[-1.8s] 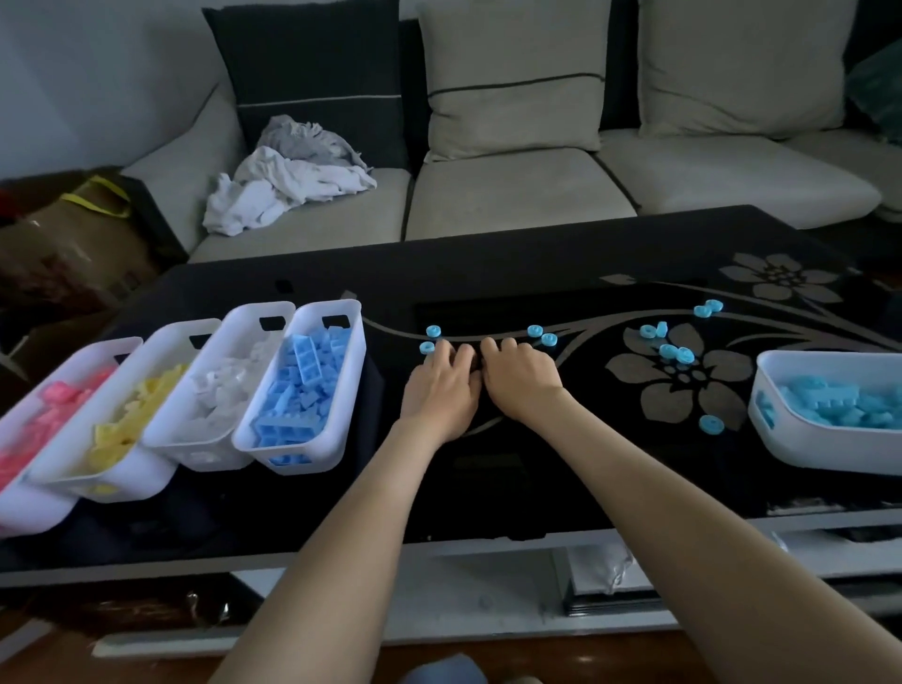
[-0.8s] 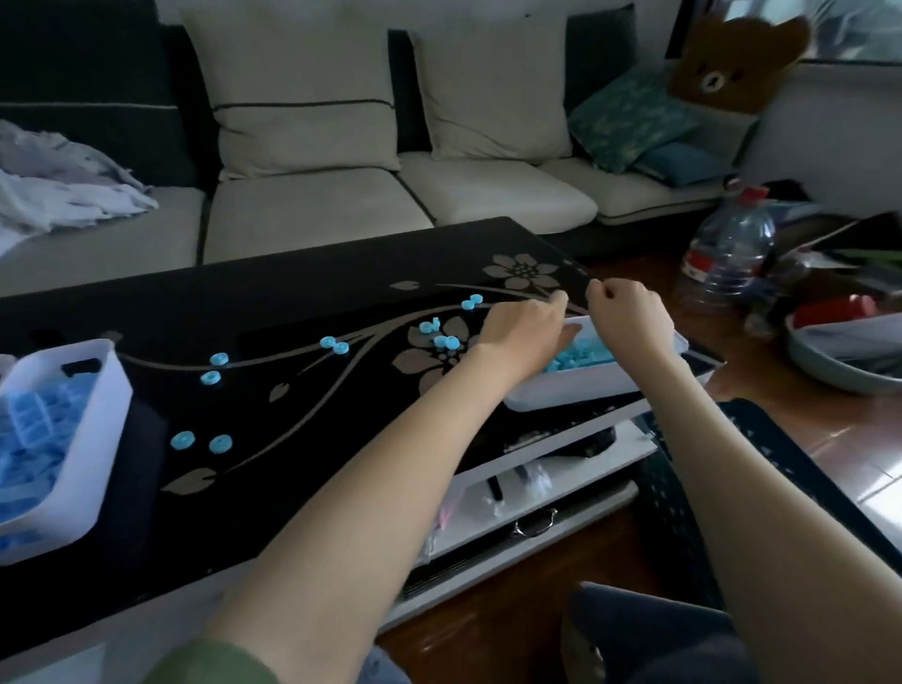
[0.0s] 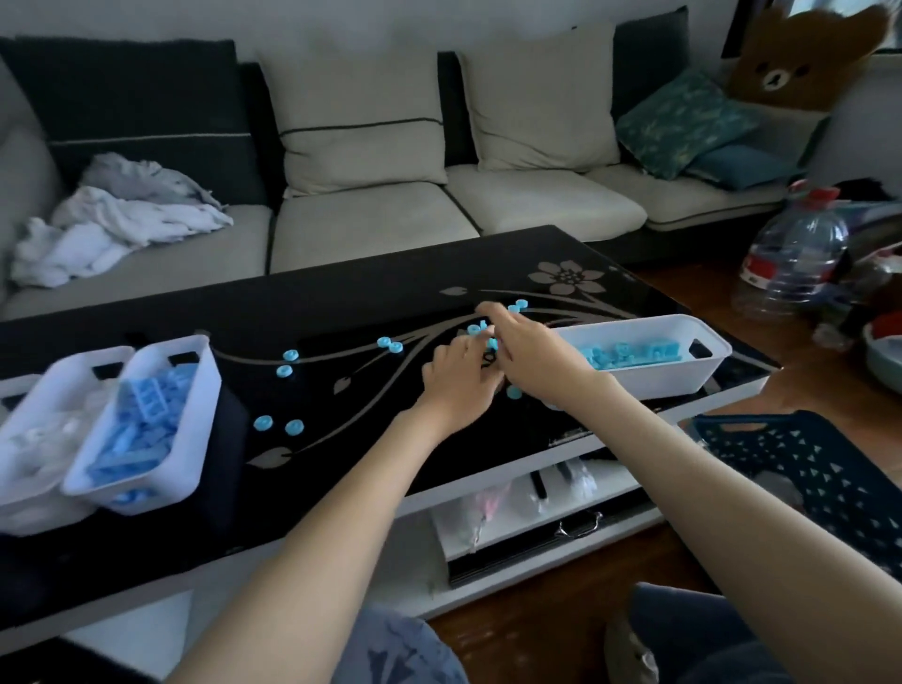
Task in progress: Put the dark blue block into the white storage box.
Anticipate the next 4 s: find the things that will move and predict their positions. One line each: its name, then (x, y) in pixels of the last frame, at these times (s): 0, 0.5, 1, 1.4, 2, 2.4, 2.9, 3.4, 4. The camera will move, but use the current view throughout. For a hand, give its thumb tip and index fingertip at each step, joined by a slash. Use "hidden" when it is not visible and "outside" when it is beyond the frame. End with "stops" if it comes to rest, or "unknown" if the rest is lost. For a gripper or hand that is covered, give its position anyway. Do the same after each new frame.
left hand: (497, 362)/(489, 328) (297, 412)/(265, 408) (282, 398)/(272, 403) (299, 341)/(269, 367) (349, 319)/(335, 347) (546, 278)/(528, 311) (551, 301)/(553, 314) (513, 356)/(500, 312) (497, 331)/(476, 333)
right hand: (498, 346)/(485, 317) (499, 396)/(485, 381) (411, 392)/(405, 368) (365, 345)/(383, 309) (396, 329)/(393, 319) (578, 290)/(582, 306) (567, 294)/(568, 308) (548, 337)/(570, 317) (512, 302)/(515, 305)

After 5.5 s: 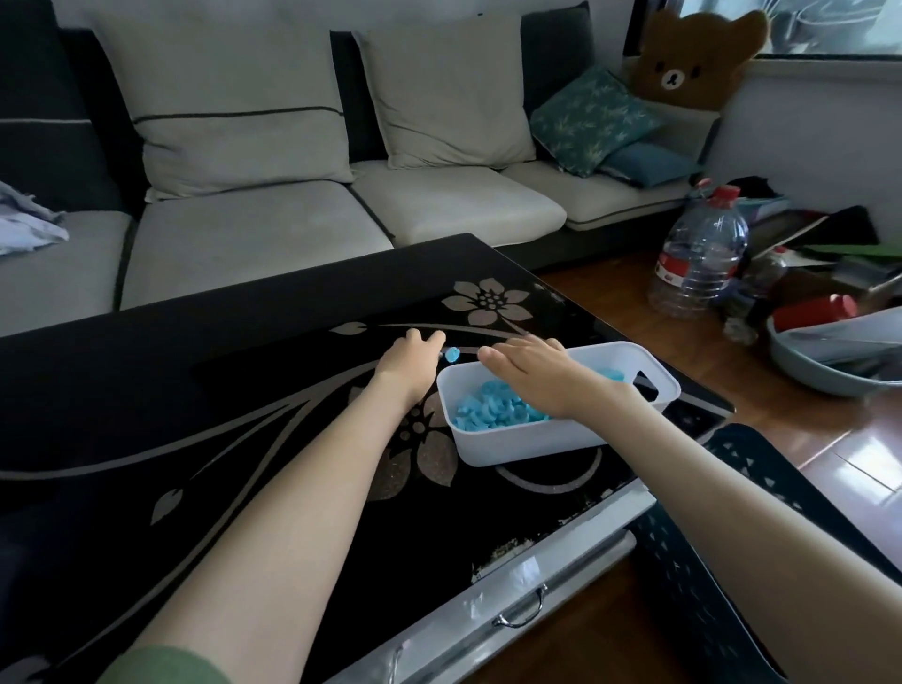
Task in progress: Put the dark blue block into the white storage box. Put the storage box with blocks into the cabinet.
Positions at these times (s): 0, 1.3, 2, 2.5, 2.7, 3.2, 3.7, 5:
white box of teal blocks: (550, 409) (550, 409) (550, 409) (550, 409) (570, 418) (460, 473) (264, 656) outside
small round teal block: (451, 354) (455, 377) (457, 376) hidden hidden hidden hidden hidden
left hand: (435, 352)/(431, 347) (425, 359)/(452, 358) (437, 364)/(462, 334) (457, 342)/(451, 341) (556, 355)/(552, 327) (397, 431)/(383, 374) outside outside
right hand: (490, 353)/(479, 352) (547, 323)/(534, 327) (571, 355)/(563, 335) (559, 358)/(545, 343) (645, 351)/(646, 327) (534, 466)/(543, 483) outside outside

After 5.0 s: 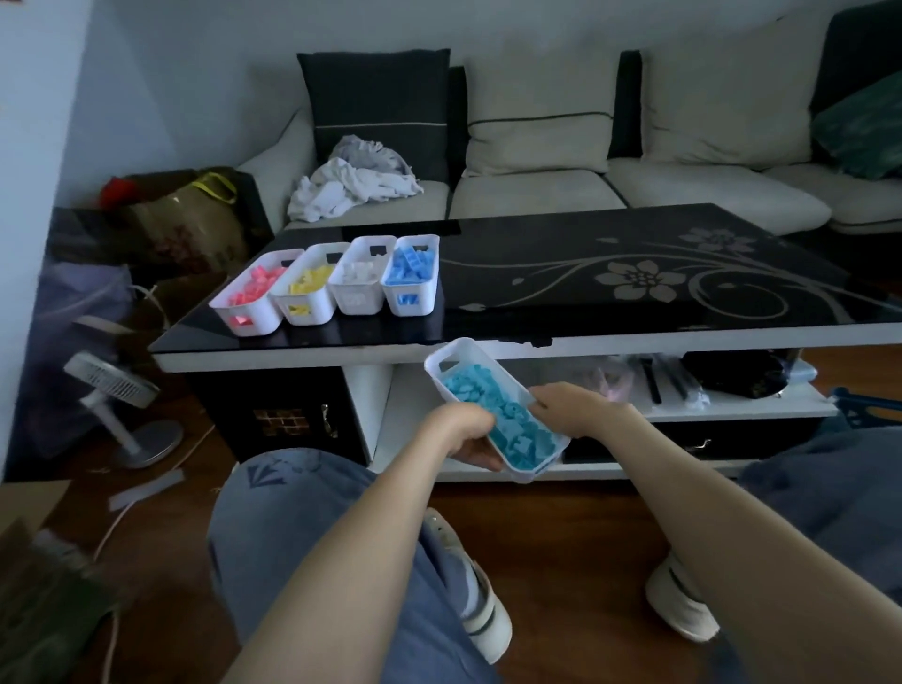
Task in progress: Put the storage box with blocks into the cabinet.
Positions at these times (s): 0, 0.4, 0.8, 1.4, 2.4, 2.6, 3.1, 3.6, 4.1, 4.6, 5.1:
white box of teal blocks: (493, 409) (508, 432) (524, 432) (532, 422) stops
white box of blue blocks: (411, 274) (411, 274) (411, 274) (411, 274) (421, 280) (441, 301) (446, 341) (423, 398) (458, 441) (475, 426) (495, 430)
left hand: (492, 424)/(496, 431) (518, 451)/(518, 454) (520, 438)/(518, 444) (512, 420)/(517, 414) (400, 333)/(406, 343) (404, 318)/(415, 341) (440, 351)/(428, 336) (441, 420)/(405, 412) (467, 464)/(452, 453) (460, 443)/(468, 433) (478, 438)/(477, 422)
right hand: (530, 405)/(536, 416) (545, 446)/(550, 444) (547, 437)/(552, 446) (539, 455)/(551, 431) (417, 299)/(421, 290) (462, 285)/(466, 293) (485, 339)/(491, 288) (467, 387)/(453, 376) (501, 438)/(487, 434) (532, 445)/(532, 425) (543, 448)/(540, 447)

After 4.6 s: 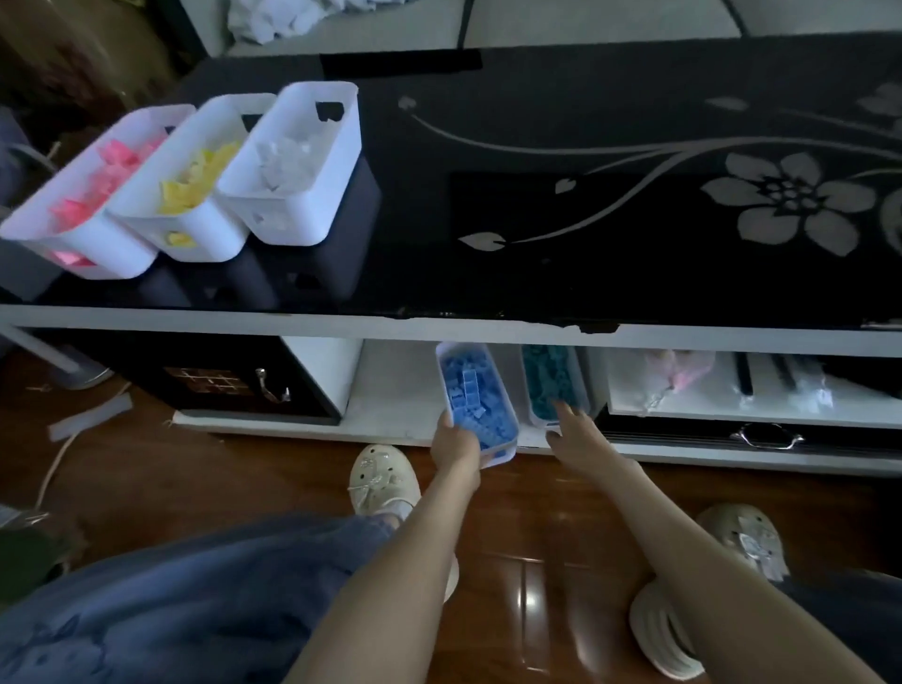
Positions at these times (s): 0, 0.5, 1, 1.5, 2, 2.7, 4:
white box of teal blocks: (552, 384) (559, 391) (564, 390) (549, 404) stops
white box of blue blocks: (476, 401) (504, 399) (509, 390) (483, 419) stops
white box of white blocks: (293, 161) (293, 161) (293, 161) (293, 161) (290, 162) (310, 273) (422, 404)
left hand: (453, 424)/(466, 407) (480, 406)/(480, 379) (476, 402)/(470, 382) (391, 340)/(366, 324) (214, 274)/(218, 287) (266, 255)/(300, 322) (434, 469)/(417, 440)
right hand: (551, 432)/(555, 397) (565, 427)/(561, 423) (573, 440)/(561, 411) (447, 343)/(437, 320) (324, 250)/(307, 211) (322, 299)/(375, 352) (485, 445)/(474, 446)

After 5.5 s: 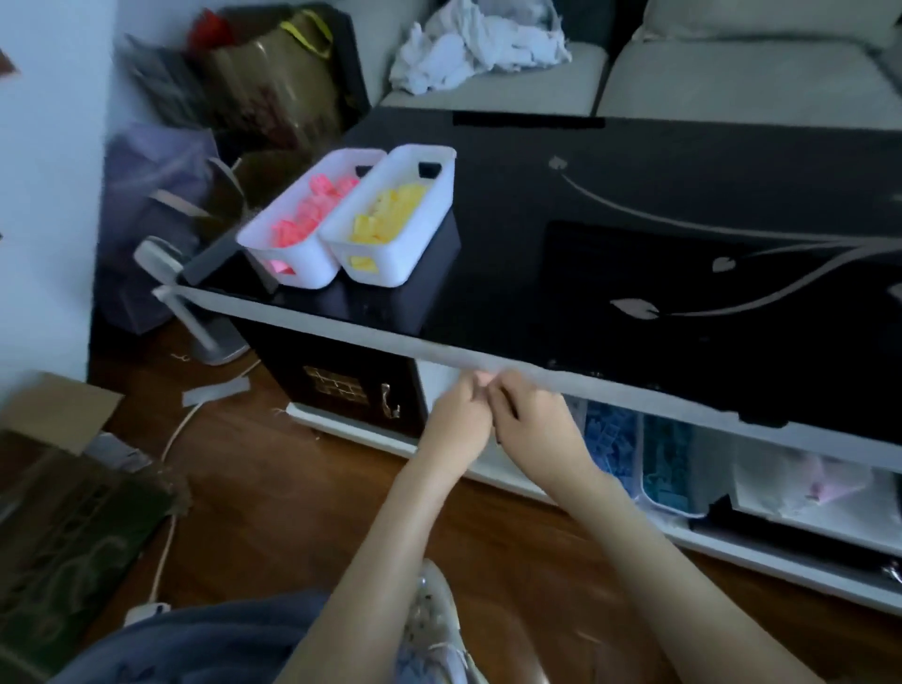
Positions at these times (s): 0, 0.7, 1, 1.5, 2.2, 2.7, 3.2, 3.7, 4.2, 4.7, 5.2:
white box of yellow blocks: (390, 214) (386, 209) (414, 285) (406, 411) (476, 468) (491, 449) (491, 424) (494, 416) (494, 433) stops
white box of pink blocks: (310, 217) (310, 217) (310, 217) (310, 217) (310, 217) (310, 217) (310, 217) (310, 217) (310, 217) (330, 209) (410, 284)
left hand: (486, 375)/(504, 376) (342, 316)/(355, 302) (371, 293)/(402, 324) (404, 433)/(372, 417) (505, 492)/(497, 507) (502, 492)/(496, 492) (477, 468)/(459, 446) (486, 462)/(478, 443) (358, 348)/(326, 340) (297, 305)/(276, 252) (339, 269)/(365, 313)
right hand: (492, 387)/(492, 405) (391, 255)/(392, 252) (459, 293)/(471, 340) (478, 422)/(449, 413) (542, 487)/(539, 476) (538, 490)/(534, 482) (509, 480)/(515, 469) (506, 459)/(504, 458) (382, 321)/(379, 317) (320, 269)/(325, 244) (475, 323)/(474, 324)

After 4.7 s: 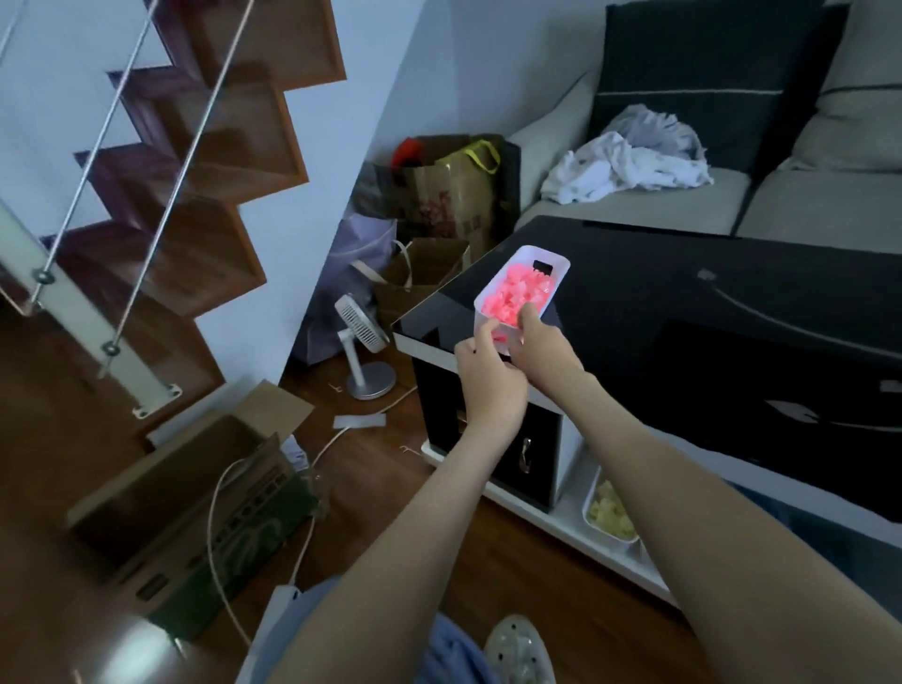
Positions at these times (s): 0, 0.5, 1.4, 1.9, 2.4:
white box of pink blocks: (520, 293) (576, 358) (607, 522) (660, 547) (724, 544)
left hand: (506, 358)/(498, 320) (545, 338)/(543, 374) (627, 566)/(581, 567) (683, 568)/(654, 575) (692, 531)/(701, 546)
right hand: (517, 336)/(521, 318) (647, 395)/(649, 395) (757, 617)/(716, 568) (733, 609)/(748, 596) (808, 587)/(800, 584)

